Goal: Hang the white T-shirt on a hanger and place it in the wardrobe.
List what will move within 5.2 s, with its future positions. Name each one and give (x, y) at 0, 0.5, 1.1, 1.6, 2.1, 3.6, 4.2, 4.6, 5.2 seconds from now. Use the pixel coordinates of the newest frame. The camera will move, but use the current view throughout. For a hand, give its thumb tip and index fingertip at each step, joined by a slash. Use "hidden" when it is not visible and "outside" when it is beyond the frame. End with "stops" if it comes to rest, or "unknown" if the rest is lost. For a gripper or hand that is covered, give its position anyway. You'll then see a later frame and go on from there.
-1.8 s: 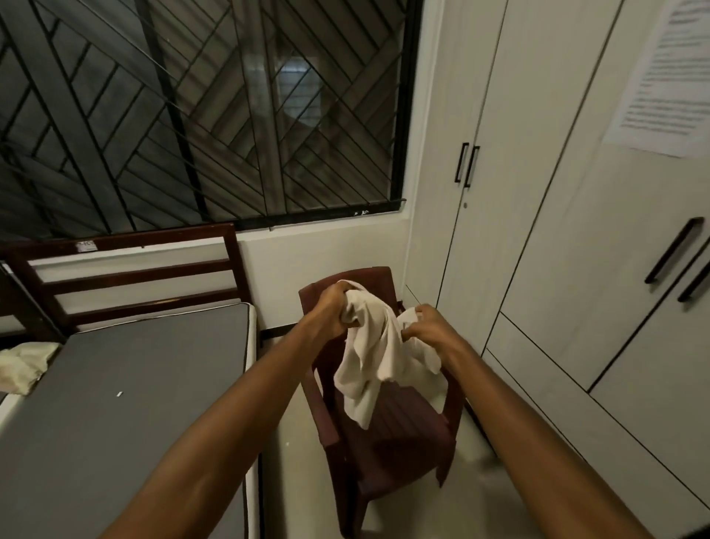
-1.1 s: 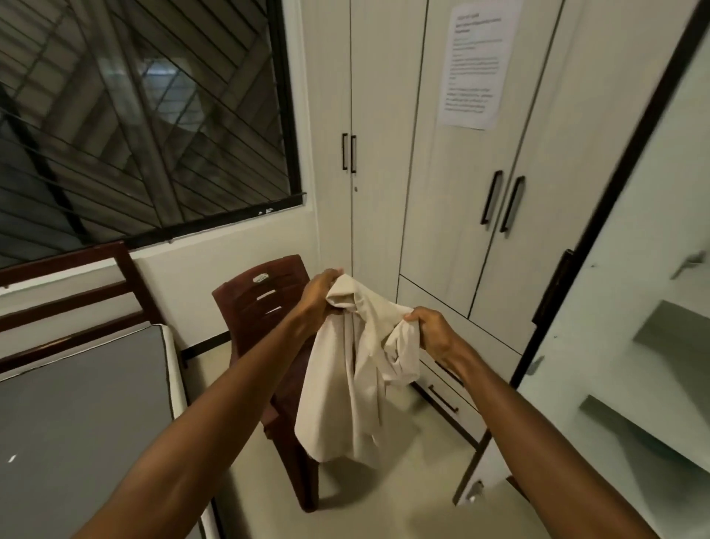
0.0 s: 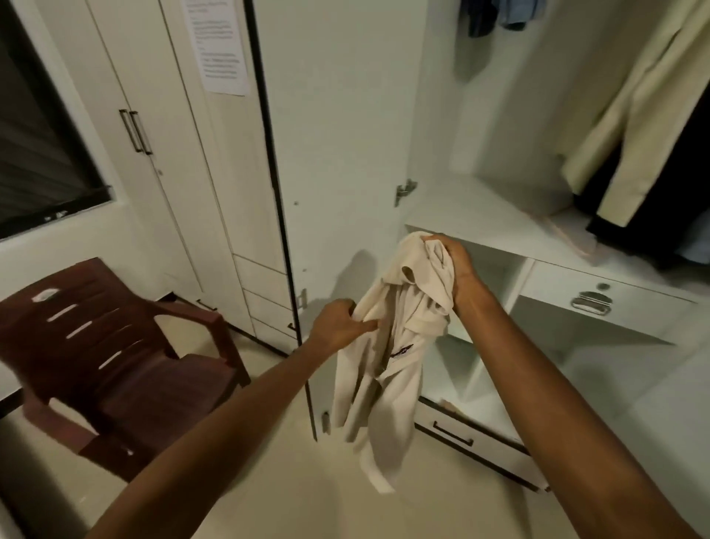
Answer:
white T-shirt: (394, 350) (465, 300) (461, 237) (462, 227) (497, 254) (475, 260) (479, 258) (476, 261) (474, 253)
peach plastic hanger: (566, 228) (566, 228) (566, 228) (566, 228) (566, 228) (566, 228) (563, 201) (518, 164) (497, 148)
left hand: (386, 320)/(363, 313) (458, 243)/(467, 213) (481, 175)/(475, 183) (470, 151)/(465, 158) (474, 199)/(466, 196) (447, 206)/(456, 194) (468, 203)/(458, 207) (472, 204)/(451, 205) (461, 188)/(454, 191)
right hand: (425, 244)/(421, 248) (464, 223)/(457, 228) (470, 241)/(482, 236) (485, 232)/(483, 228) (546, 187)/(542, 188) (532, 205)/(531, 210) (555, 213)/(563, 216) (540, 156)/(534, 162) (514, 161)/(513, 155)

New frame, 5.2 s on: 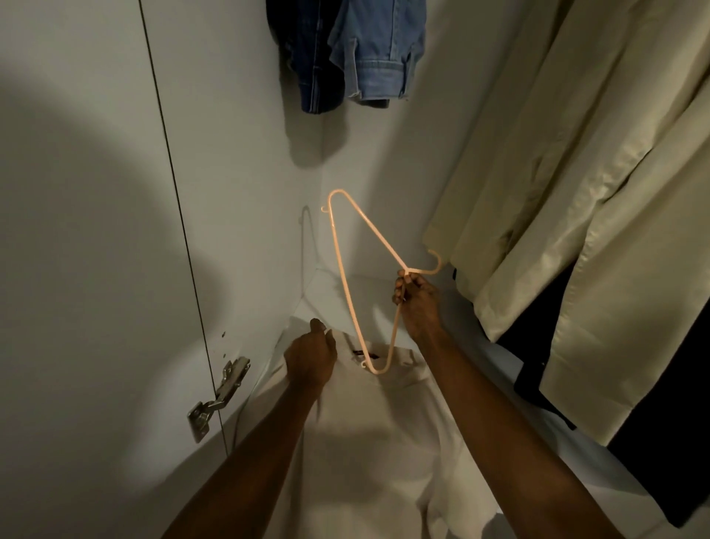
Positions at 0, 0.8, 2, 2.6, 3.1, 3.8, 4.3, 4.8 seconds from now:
white T-shirt: (366, 450) (373, 455) (370, 453) (373, 436) (373, 429) (375, 429) (375, 448) (369, 457)
peach plastic hanger: (375, 278) (381, 297) (395, 325) (384, 314) (406, 319) (422, 329) (396, 330) (390, 330)
left hand: (330, 330)/(321, 332) (328, 333)/(325, 334) (327, 320)/(326, 323) (360, 291)/(357, 299) (348, 284)/(342, 289) (335, 304)/(341, 297) (346, 309)/(344, 305) (350, 308)/(319, 332)
right hand: (399, 285)/(397, 280) (408, 297)/(404, 292) (425, 326)/(421, 325) (411, 304)/(414, 311) (428, 306)/(421, 319) (431, 322)/(424, 326) (384, 307)/(389, 317) (393, 303)/(394, 305)

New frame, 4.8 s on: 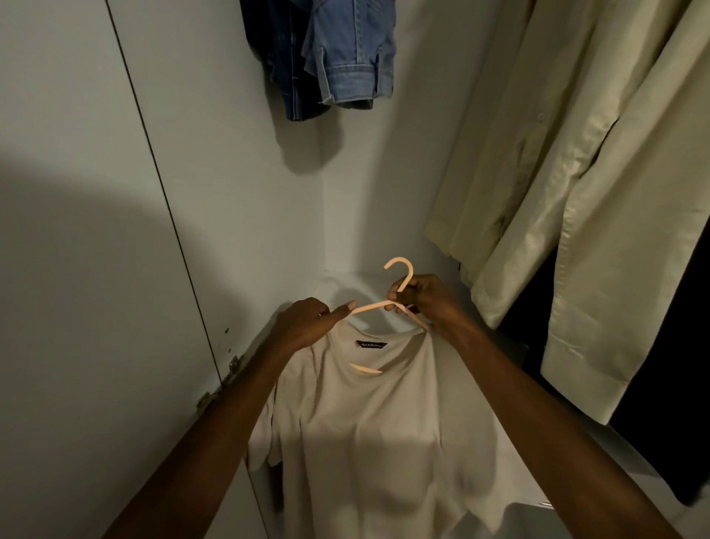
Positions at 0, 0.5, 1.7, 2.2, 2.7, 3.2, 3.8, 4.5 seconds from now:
white T-shirt: (372, 445) (378, 453) (422, 371) (437, 336) (444, 324) (442, 321) (539, 229) (599, 131)
peach plastic hanger: (383, 320) (406, 317) (468, 177) (494, 115) (495, 109) (504, 90) outside outside
left hand: (348, 303)/(318, 327) (341, 320)/(337, 318) (371, 214)/(373, 216) (374, 159)/(378, 159) (375, 151)/(377, 156) (378, 135)/(379, 138) (427, 59)/(411, 101) outside/(467, 19)
right hand: (390, 296)/(391, 297) (426, 326)/(430, 329) (596, 194)/(566, 212) (575, 177)/(570, 183) (572, 159)/(571, 156) (577, 180)/(575, 159) outside outside

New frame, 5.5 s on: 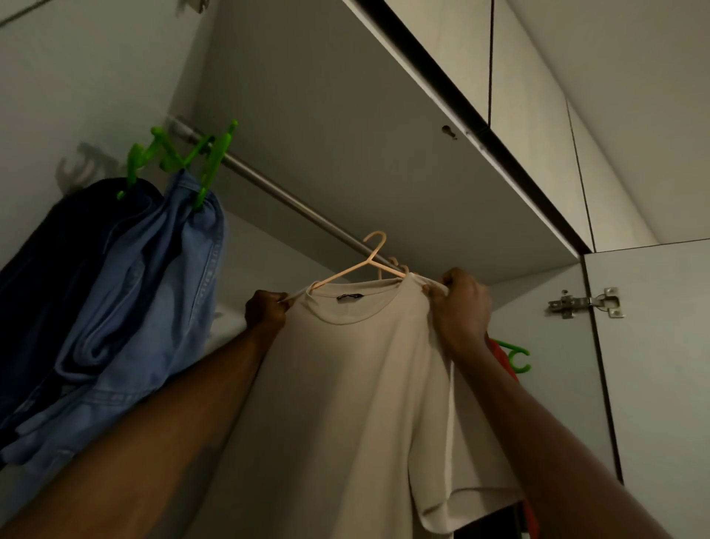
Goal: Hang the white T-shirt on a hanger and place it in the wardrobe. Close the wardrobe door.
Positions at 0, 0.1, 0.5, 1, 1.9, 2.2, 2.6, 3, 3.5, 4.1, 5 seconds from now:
white T-shirt: (344, 422) (345, 421) (352, 433) (345, 461) (348, 503) (343, 528) outside outside stops
peach plastic hanger: (368, 268) (368, 267) (372, 284) (367, 287) (371, 285) (371, 285) (371, 285) (371, 285) (371, 285) (371, 285) hidden
left hand: (292, 300)/(285, 304) (295, 300)/(288, 302) (297, 327)/(290, 331) (318, 331)/(306, 339) (341, 428)/(303, 405) (361, 526)/(313, 485) outside outside outside unknown
right hand: (438, 283)/(442, 284) (438, 279)/(441, 281) (431, 287)/(438, 289) (408, 305)/(410, 313) (413, 383)/(433, 359) (420, 426)/(436, 407) (437, 497)/(446, 481) outside outside unknown

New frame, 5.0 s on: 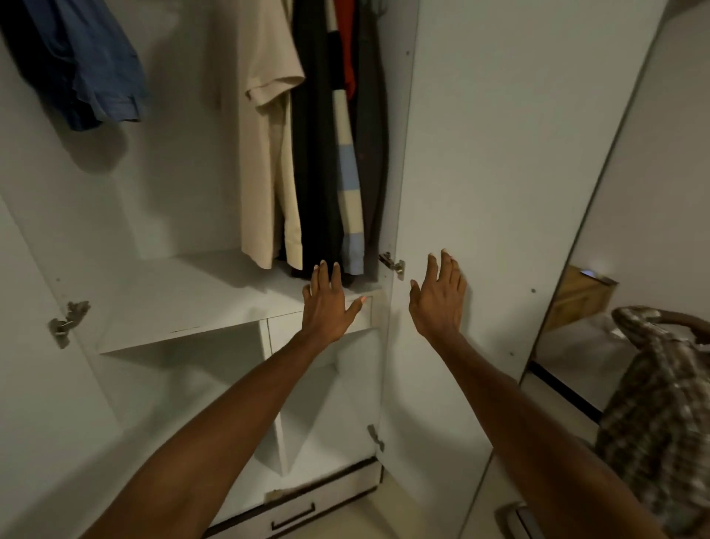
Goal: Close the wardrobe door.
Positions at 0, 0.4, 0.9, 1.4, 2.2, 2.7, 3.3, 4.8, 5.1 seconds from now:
pale wardrobe door with black handle and keyhole: (499, 211) (499, 211) (499, 211) (488, 227) (453, 253) (394, 248) (362, 227) (332, 214) (342, 225)
left hand: (363, 297)/(335, 267) (447, 323)/(415, 287) (508, 328)/(472, 296) (539, 343)/(512, 308) (477, 384)/(448, 338) (369, 376)/(365, 363) (314, 356)/(308, 349) (270, 304)/(266, 302) (251, 323)/(248, 306)
right hand: (415, 283)/(435, 260) (488, 296)/(511, 270) (567, 285)/(539, 292) (537, 303)/(523, 303) (479, 331)/(463, 330) (387, 337)/(377, 334) (330, 329)/(323, 325) (279, 291)/(273, 291) (283, 306)/(284, 306)

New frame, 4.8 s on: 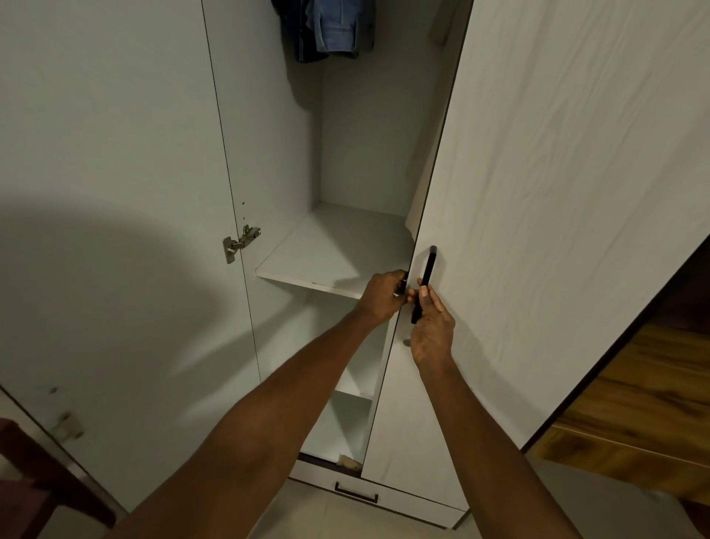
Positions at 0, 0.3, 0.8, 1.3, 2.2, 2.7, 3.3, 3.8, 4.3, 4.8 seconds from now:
pale wardrobe door with black handle and keyhole: (538, 217) (545, 235) stops
pale wardrobe door with black handle: (117, 244) (117, 244) (117, 244) (106, 211) (145, 215) (265, 226) (309, 201) (316, 193) (317, 196) (318, 200)
left hand: (406, 298)/(403, 293) (377, 312)/(382, 291) (176, 384)/(180, 360) outside (43, 377)/(78, 380) (270, 367)/(260, 404) (360, 327)/(351, 327) (385, 293)/(372, 307) (392, 278)/(376, 299) (394, 275)/(379, 295)
right hand: (421, 290)/(415, 285) (419, 308)/(421, 307) (239, 386)/(235, 377) outside/(66, 383) (87, 433)/(130, 389) (293, 406)/(293, 395) (358, 357)/(374, 348) (381, 322)/(383, 314) (385, 312)/(381, 307) (382, 310)/(381, 302)

